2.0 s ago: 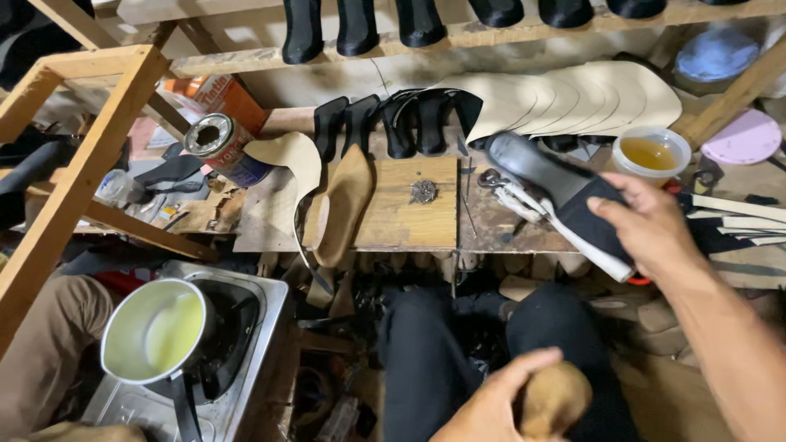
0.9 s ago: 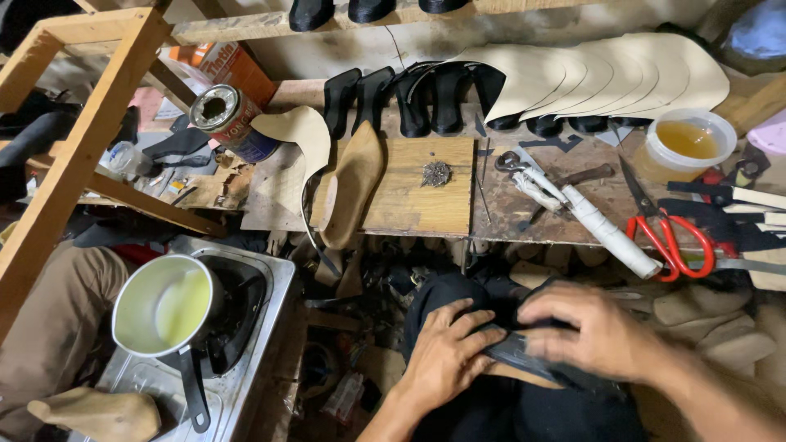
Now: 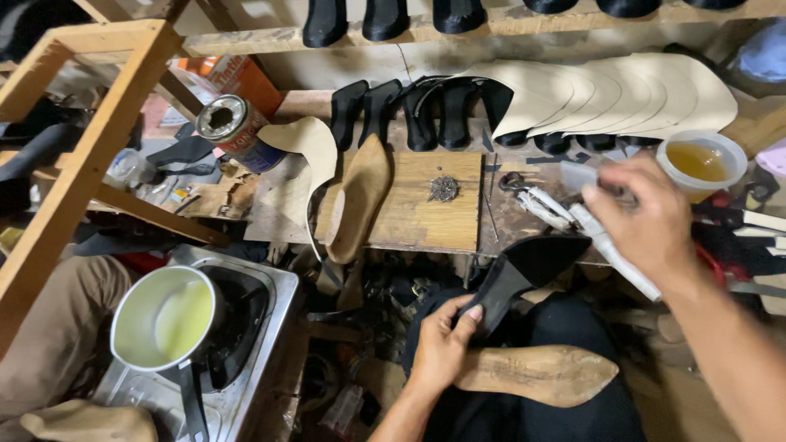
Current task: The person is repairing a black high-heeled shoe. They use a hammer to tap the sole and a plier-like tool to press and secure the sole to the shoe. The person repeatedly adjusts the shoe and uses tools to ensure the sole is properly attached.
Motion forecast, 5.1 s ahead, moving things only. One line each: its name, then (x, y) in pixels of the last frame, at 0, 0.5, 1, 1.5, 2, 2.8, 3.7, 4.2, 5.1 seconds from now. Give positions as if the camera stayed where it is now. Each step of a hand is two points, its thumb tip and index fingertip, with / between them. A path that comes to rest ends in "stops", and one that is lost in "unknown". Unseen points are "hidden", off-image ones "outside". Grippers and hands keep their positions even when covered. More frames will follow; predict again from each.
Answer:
black shoe insole: (516, 273) (502, 322) (497, 342) (521, 351) (531, 337) (570, 390) (545, 362) (541, 367) (536, 372)
wooden shoe last: (536, 373) (536, 373) (536, 373) (536, 373) (539, 388) (545, 412) (542, 392) (519, 383) (528, 351)
small grey rectangular patch: (577, 176) (520, 306) (527, 326) (551, 346) (545, 340) hidden hidden hidden hidden
left hand: (479, 312)/(483, 302) (481, 319)/(490, 314) (479, 340)/(485, 331) (503, 362)/(507, 343) (534, 360)/(519, 340) (524, 384)/(546, 357) (489, 381)/(477, 337) (491, 388)/(480, 317) (504, 357)/(491, 333)
right hand: (585, 186)/(599, 172) (545, 334)/(530, 312) (551, 349)/(537, 330) (558, 353)/(546, 314) (551, 346)/(532, 321) (555, 365)/(532, 346) (577, 363)/(552, 339) (569, 369)/(547, 346) (564, 380)/(550, 353)

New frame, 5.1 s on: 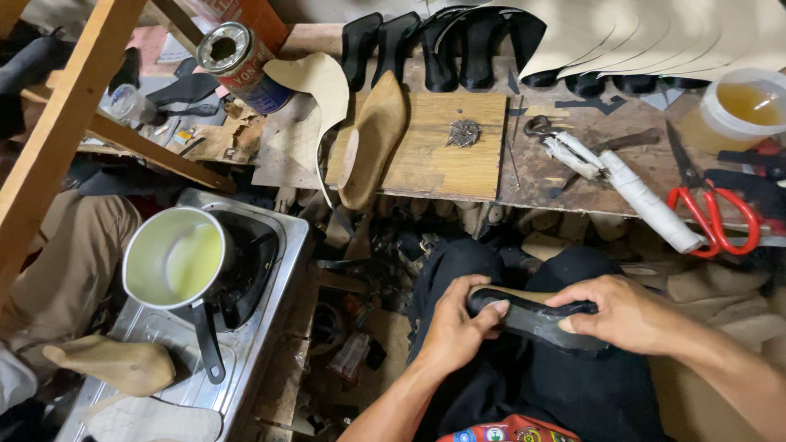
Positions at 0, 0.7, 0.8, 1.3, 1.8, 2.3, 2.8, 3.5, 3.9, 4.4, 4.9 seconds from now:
black shoe insole: (536, 319) (501, 338) (502, 339) (513, 342) (543, 340) (507, 336) (529, 325) (508, 319) (508, 315) (545, 321) (542, 317)
wooden shoe last: (531, 297) (504, 307) (502, 307) (509, 313) (536, 307) (505, 307) (530, 298) (501, 295) (505, 292) (539, 296) (536, 292)
left hand: (506, 303)/(493, 280) (437, 328)/(429, 298) (433, 327)/(426, 298) (444, 332)/(438, 302) (471, 332)/(457, 293) (442, 323)/(436, 293) (476, 312)/(463, 287) (492, 312)/(477, 287) (498, 307)/(481, 285) stops
right hand: (563, 328)/(551, 303) (566, 345)/(584, 289) (562, 345)/(578, 289) (576, 345)/(579, 313) (614, 347)/(618, 313) (567, 343)/(574, 313) (591, 318)/(604, 288) (515, 344)/(521, 314) (517, 341)/(521, 316) (505, 194)/(503, 182) (466, 144)/(465, 130)

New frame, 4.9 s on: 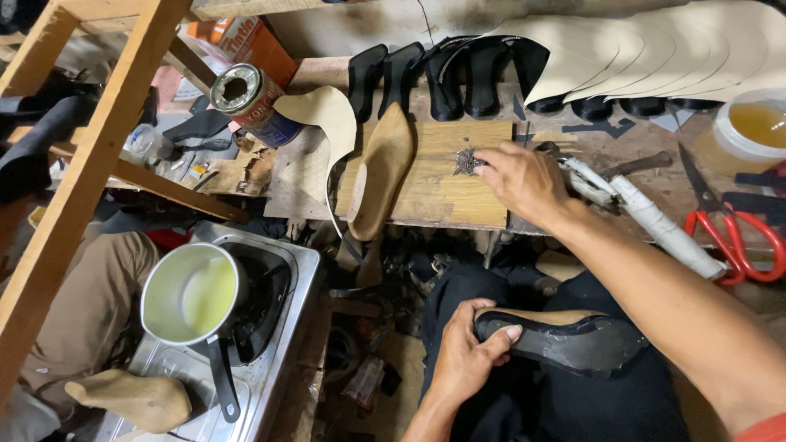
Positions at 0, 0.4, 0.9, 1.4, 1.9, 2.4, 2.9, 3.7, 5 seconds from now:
black shoe insole: (562, 343) (563, 341) (550, 349) (543, 351) (546, 347) (561, 333) (559, 332) (557, 333) (557, 341)
wooden shoe last: (555, 317) (555, 316) (494, 310) (514, 310) (534, 310) (556, 310) (554, 309) (551, 309) (537, 316)
hammer with white-wrapped handle: (653, 219) (653, 219) (653, 219) (653, 219) (653, 219) (651, 214) (671, 308) (666, 420) (651, 222)
left hand: (516, 330)/(496, 308) (517, 328)/(496, 308) (516, 328)/(497, 307) (510, 330)/(494, 305) (514, 328)/(495, 302) (518, 318)/(498, 301) (517, 316)/(496, 299) (514, 316)/(494, 299) (498, 358)/(477, 334)
right hand: (476, 168)/(474, 153) (486, 163)/(489, 163) (517, 322)/(514, 322) (506, 325)/(506, 326) (502, 322)/(507, 318) (648, 230)/(653, 196) (647, 329)/(667, 284) (572, 419)/(543, 377) (599, 346)/(628, 291)

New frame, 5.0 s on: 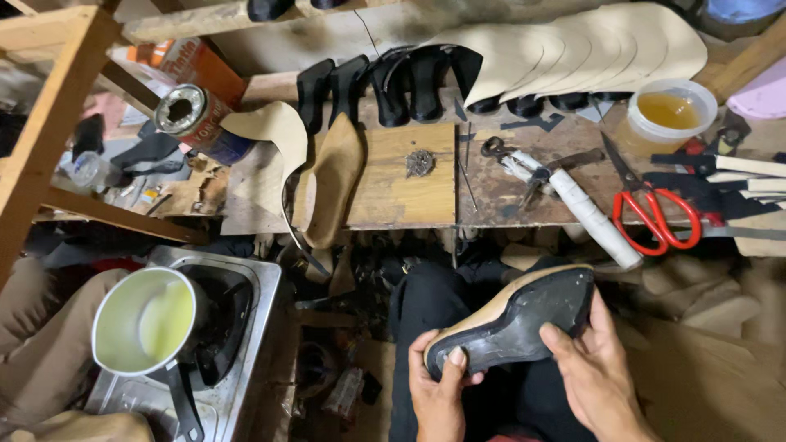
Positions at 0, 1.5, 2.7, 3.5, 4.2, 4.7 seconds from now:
black shoe insole: (513, 329) (532, 361) (527, 367) stops
wooden shoe last: (494, 307) hidden (497, 386) (498, 392) (498, 387) (501, 385)
hammer with white-wrapped handle: (583, 210) (583, 210) (583, 210) (583, 210) (612, 252) (623, 389)
left hand: (461, 352)/(441, 332) (528, 332)/(522, 317) (534, 333)/(520, 303) (534, 331)/(527, 322) (526, 327)/(521, 324) (526, 327)/(522, 324)
right hand: (549, 329)/(572, 274) (450, 167)/(450, 159) (546, 317)/(542, 319) (533, 324)/(540, 325) (607, 287)/(614, 254) (599, 394)/(608, 361)

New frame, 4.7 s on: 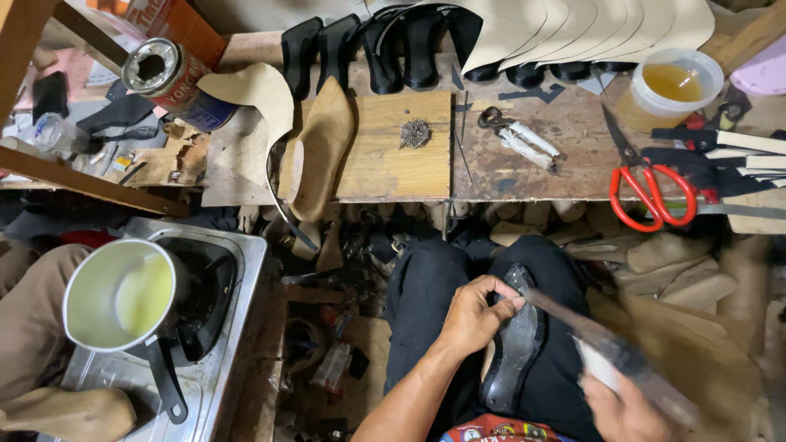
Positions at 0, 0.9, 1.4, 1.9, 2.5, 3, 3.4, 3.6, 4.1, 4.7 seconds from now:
black shoe insole: (516, 340) (515, 340) (515, 340) (487, 310) hidden hidden hidden hidden hidden hidden
wooden shoe last: (489, 359) (487, 355) (490, 354) (522, 316) (496, 296) (492, 297) (493, 298) (494, 298) (492, 299) (505, 301)
hammer with white-wrapped handle: (608, 362) (638, 370) (591, 244) (579, 178) stops
left hand: (517, 303)/(512, 299) (525, 315)/(507, 283) (525, 315)/(502, 263) (473, 287)/(446, 236) (422, 279)/(413, 261) (420, 285)/(406, 262) (421, 284)/(408, 262) (423, 284)/(410, 261) (421, 285)/(409, 261) (447, 305)/(437, 280)
right hand: (585, 367)/(595, 336) (601, 376)/(608, 349) (583, 264)/(590, 233) (557, 255)/(566, 221) (561, 314)/(563, 282) outside outside outside outside (779, 209)/outside

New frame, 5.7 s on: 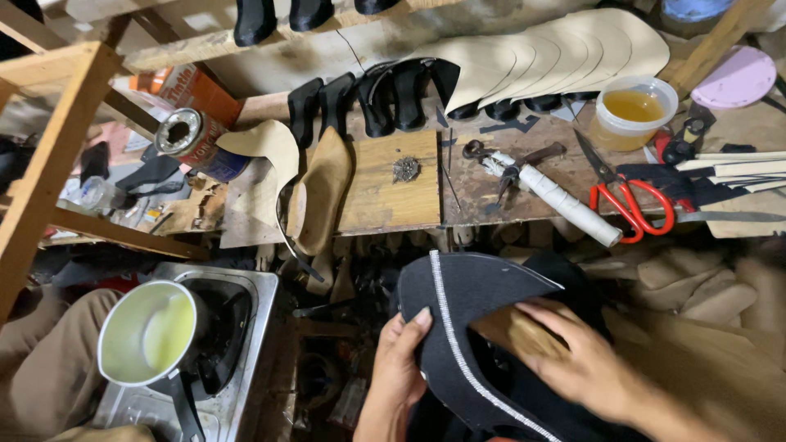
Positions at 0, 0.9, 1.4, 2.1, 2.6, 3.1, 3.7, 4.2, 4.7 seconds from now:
wooden shoe last: (522, 335) (584, 411) (586, 419) (587, 421) (588, 426) stops
black shoe upper with silver trim: (461, 313) (568, 333) (571, 339) stops
left hand: (426, 314)/(438, 304) (550, 322)/(558, 318) (535, 362)/(543, 354) (538, 368)/(548, 366) (538, 372)/(549, 380) (538, 372)/(549, 381) (537, 370)/(548, 378) (538, 373)/(548, 378) (539, 373)/(545, 383)
right hand: (532, 361)/(523, 305) (646, 393)/(674, 361) (630, 379)/(624, 381) (628, 385)/(625, 385) (627, 389)/(622, 391) stops

